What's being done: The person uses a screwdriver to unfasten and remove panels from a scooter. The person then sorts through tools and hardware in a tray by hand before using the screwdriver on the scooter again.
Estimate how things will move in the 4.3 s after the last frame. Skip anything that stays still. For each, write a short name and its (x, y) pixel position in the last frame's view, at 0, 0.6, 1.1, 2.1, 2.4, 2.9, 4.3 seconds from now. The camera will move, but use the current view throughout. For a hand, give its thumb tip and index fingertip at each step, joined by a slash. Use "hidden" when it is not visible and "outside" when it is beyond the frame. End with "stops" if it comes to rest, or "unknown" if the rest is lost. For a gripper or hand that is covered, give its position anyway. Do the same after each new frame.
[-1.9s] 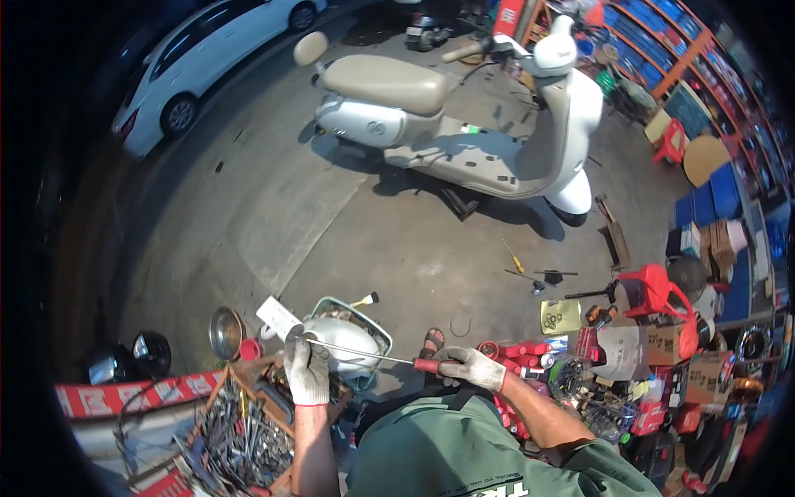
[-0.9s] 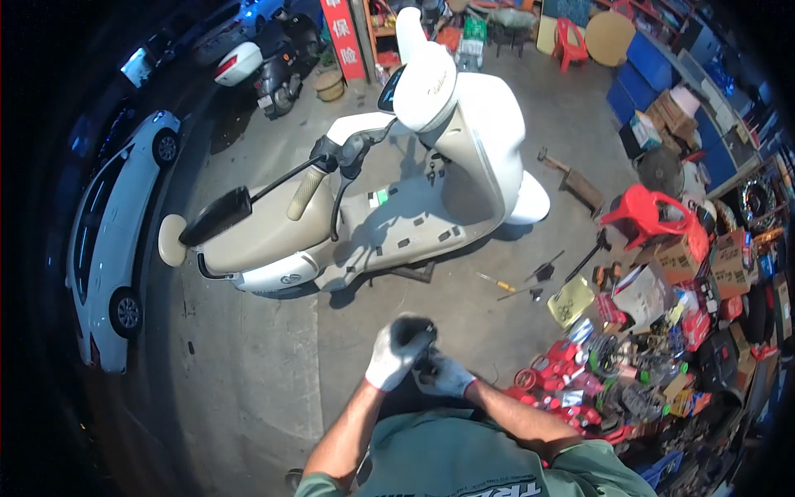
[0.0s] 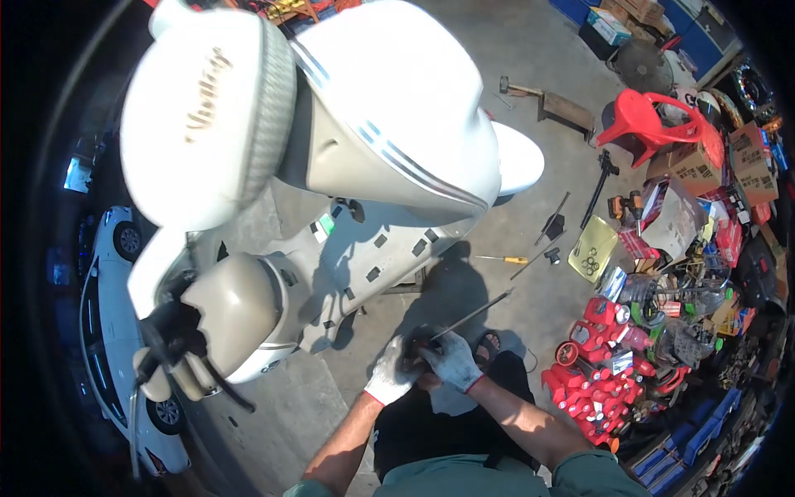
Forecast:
long red-handled screwdriver: (457, 324) (413, 284) (403, 266) (396, 260) (377, 265) (381, 266) (394, 264)
small metal screw: (511, 291) (442, 247) (417, 222) (405, 211) (370, 215) (373, 215) (388, 213)
left hand: (423, 365)/(414, 335) (404, 310)/(399, 299) (402, 306)/(397, 296) (400, 301)/(397, 292) (396, 305)/(389, 293) (402, 305)/(395, 292) (411, 303)/(406, 292)
right hand: (420, 350)/(421, 333) (469, 235)/(499, 217) (459, 214)/(502, 188) (480, 212)/(486, 193) (481, 202)/(475, 193) (474, 198)/(471, 186) (451, 222)/(487, 191)

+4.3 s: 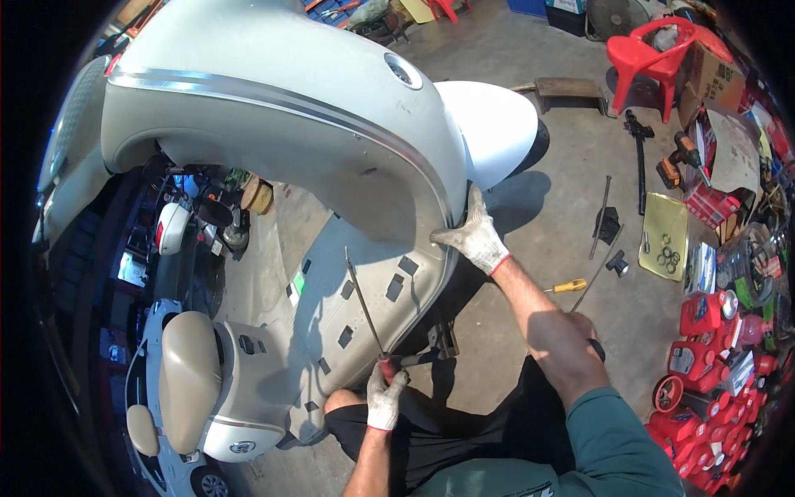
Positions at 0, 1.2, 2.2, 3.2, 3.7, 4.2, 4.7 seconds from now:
right hand: (430, 240)/(476, 185) (433, 252)/(477, 201) (462, 215)/(465, 199) (459, 196)/(456, 186) (456, 174)/(455, 167) (453, 196)/(471, 169) (431, 241)/(476, 177)

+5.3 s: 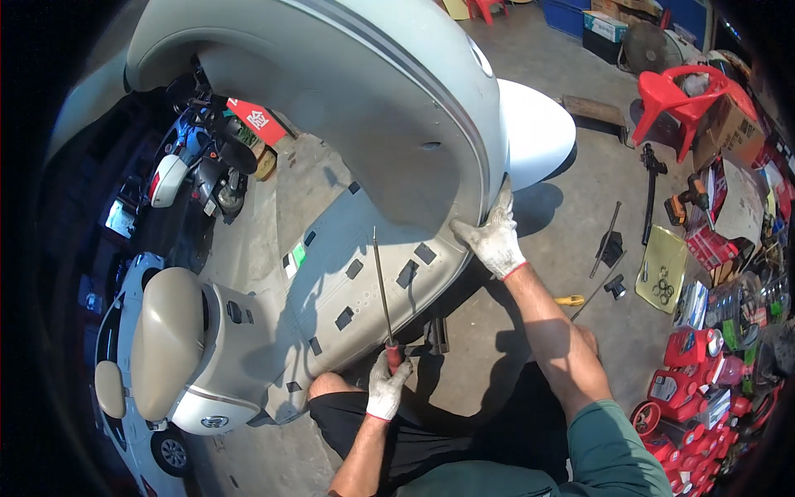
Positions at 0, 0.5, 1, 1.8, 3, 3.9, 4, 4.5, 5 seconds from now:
long red-handled screwdriver: (385, 307) (393, 300) (374, 317) (459, 359) (483, 379) stops
small metal screw: (374, 231) (401, 220) hidden hidden hidden hidden hidden hidden hidden
left hand: (407, 365)/(404, 353) (402, 358)/(396, 345) (352, 358)/(348, 339) (433, 386)/(429, 381) (487, 338)/(484, 325) (496, 353)/(492, 341) (496, 354)/(492, 342) (496, 346)/(492, 335) (499, 333)/(498, 329)
right hand: (454, 225)/(510, 177) (470, 213)/(505, 172) (483, 209)/(495, 184) (504, 199)/(503, 194) (511, 196)/(514, 189) (520, 177)/(524, 173) (512, 182)/(522, 176) (524, 187)/(532, 167) (523, 188)/(517, 184)

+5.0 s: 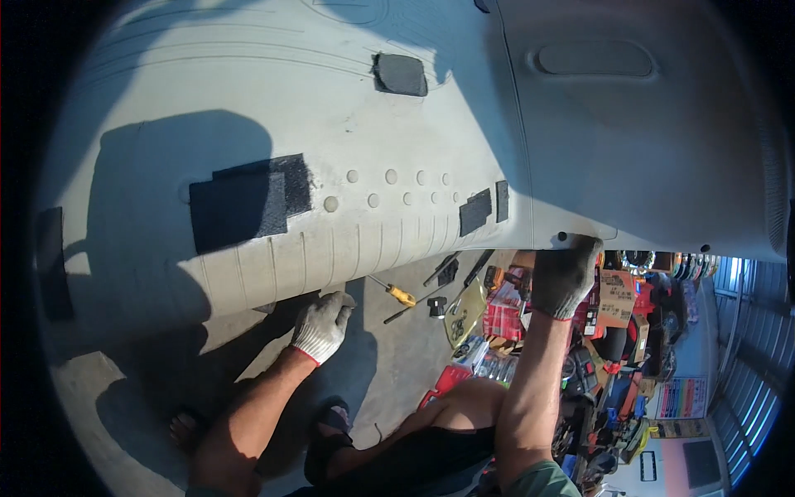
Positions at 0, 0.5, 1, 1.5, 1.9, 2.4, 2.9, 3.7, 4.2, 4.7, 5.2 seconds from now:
small metal screw: hidden hidden hidden hidden hidden hidden hidden (525, 231) (512, 220) (536, 226) hidden
left hand: (349, 308)/(349, 302) (305, 308)/(303, 293) (298, 310)/(292, 294) (291, 305)/(294, 300) (316, 329)/(319, 324) (380, 330)/(374, 325) (421, 325)/(418, 316) (526, 231)/(518, 217) (512, 223)/(500, 208) (526, 236)/(526, 223) (543, 233)/(541, 215)
right hand: (585, 240)/(577, 227) (610, 251)/(587, 219) (595, 244)/(580, 222) (543, 245)/(538, 224) (505, 219)/(512, 200) (533, 194)/(534, 175) (538, 187)/(533, 168) (540, 216)/(544, 192) (529, 202)/(542, 191) (548, 218)/(550, 202) (547, 215)/(553, 199)

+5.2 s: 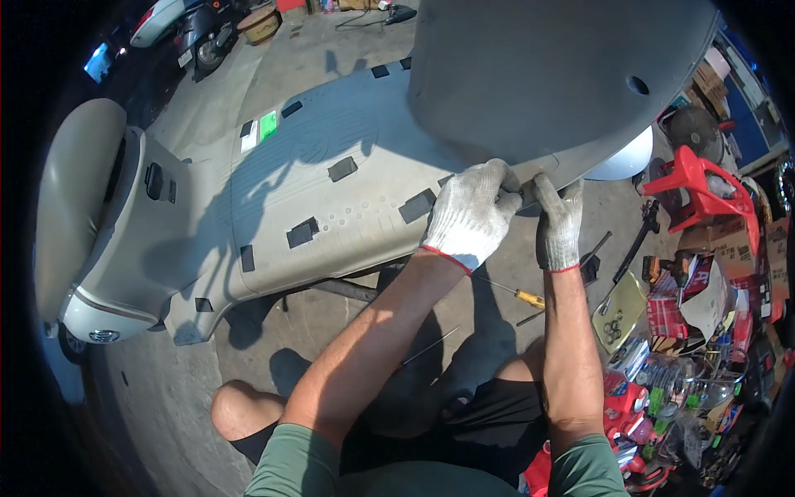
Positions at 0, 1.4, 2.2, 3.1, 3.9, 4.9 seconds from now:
long red-handled screwdriver: (416, 357) (416, 357) (412, 358) (404, 280) (410, 270) (399, 261)
left hand: (513, 196)/(507, 183) (508, 201)/(502, 189) (391, 376)/(381, 367) (354, 341)/(337, 326) (359, 331)/(345, 312) (339, 315)/(326, 297)

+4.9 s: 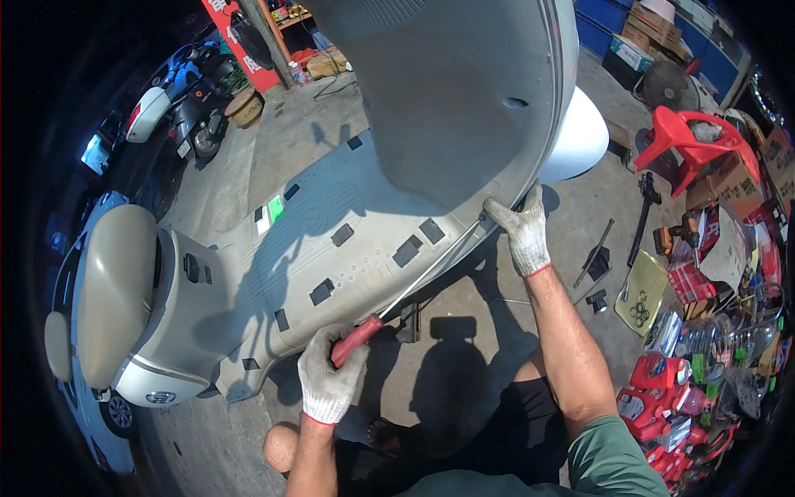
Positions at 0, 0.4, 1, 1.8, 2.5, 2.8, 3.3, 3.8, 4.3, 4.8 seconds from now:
long red-handled screwdriver: (400, 298) (392, 293) (395, 285) stops
left hand: (360, 350)/(347, 338) (343, 333)/(346, 325) (355, 327)/(353, 313) (341, 315)/(338, 293) (333, 321)/(324, 297) (342, 319)/(327, 293) (333, 315)/(338, 299) (323, 316)/(327, 298) (324, 317)/(345, 322) (345, 328)/(334, 311)
right hand: (486, 203)/(516, 179) (489, 202)/(513, 178) (495, 200)/(515, 181) (496, 200)/(514, 179) (497, 201)/(515, 180) (497, 200)/(515, 180) (496, 201)/(514, 180) (494, 201)/(512, 180) (491, 202)/(510, 181) (493, 199)/(499, 186)

